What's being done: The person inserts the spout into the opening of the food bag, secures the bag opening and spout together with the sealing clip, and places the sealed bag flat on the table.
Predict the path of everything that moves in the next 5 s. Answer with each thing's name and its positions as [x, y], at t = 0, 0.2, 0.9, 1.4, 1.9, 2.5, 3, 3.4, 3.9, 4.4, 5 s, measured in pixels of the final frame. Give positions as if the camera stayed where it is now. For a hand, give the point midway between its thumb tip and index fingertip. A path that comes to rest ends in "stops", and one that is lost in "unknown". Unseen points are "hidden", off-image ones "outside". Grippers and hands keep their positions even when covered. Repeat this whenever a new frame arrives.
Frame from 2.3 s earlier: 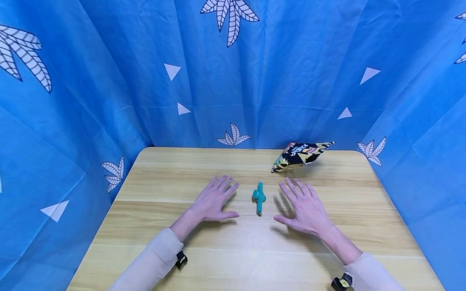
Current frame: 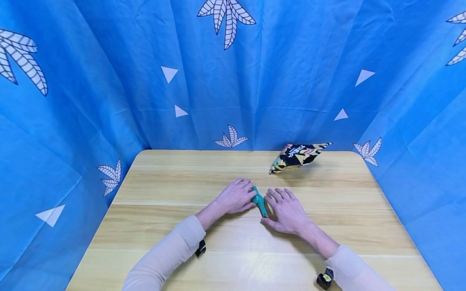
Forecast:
teal spout with cap: [257, 199] [258, 199] [256, 198] [254, 198] [253, 198] [250, 202] [249, 205] stops
left hand: [253, 201] [253, 201] [250, 200] [248, 200] [247, 201] [247, 204] [247, 208] stops

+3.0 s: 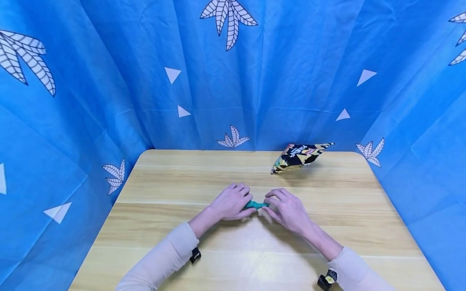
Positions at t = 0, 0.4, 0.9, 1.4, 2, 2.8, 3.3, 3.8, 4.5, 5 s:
teal sealing clip: [256, 205] [256, 206] [255, 207] [255, 207] [255, 208] [256, 207] [256, 209] [255, 211] [253, 218] [251, 220]
right hand: [261, 207] [260, 207] [262, 207] [263, 208] [263, 208] [265, 210] [266, 211] [267, 215] [265, 222] [264, 225]

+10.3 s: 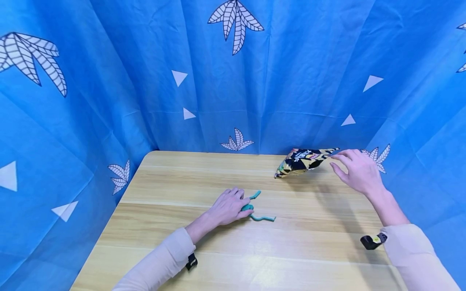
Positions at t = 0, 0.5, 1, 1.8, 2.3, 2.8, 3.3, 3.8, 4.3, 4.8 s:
black and yellow food bag: [302, 160] [302, 160] [302, 160] [300, 161] [295, 161] [292, 163] [290, 164] stops
right hand: [330, 160] [330, 155] [328, 155] [325, 158] [318, 159] [311, 161] [307, 162] [303, 163] [299, 165] [296, 168]

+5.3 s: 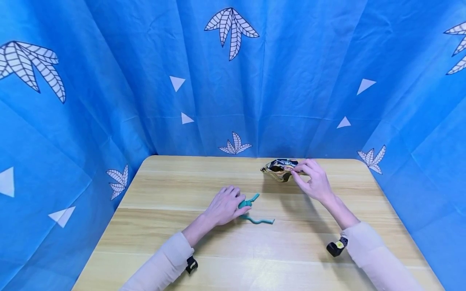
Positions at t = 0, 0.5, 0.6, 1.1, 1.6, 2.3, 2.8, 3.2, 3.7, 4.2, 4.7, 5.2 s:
teal spout with cap: [245, 205] [248, 201] [249, 199] [254, 193] [256, 185] [263, 179] [267, 176] [269, 176] stops
left hand: [243, 208] [245, 203] [246, 203] [252, 196] [253, 188] [262, 180] [264, 177] [267, 176] stops

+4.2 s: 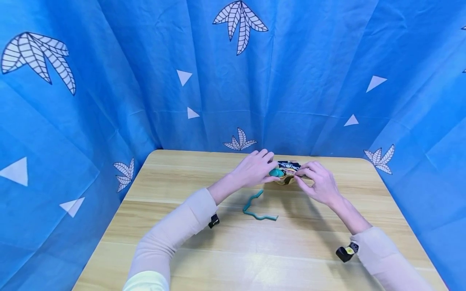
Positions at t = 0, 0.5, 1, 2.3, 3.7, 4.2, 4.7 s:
left hand: [274, 174] [275, 173] [275, 173] [274, 173] [249, 195] [248, 209] [248, 215]

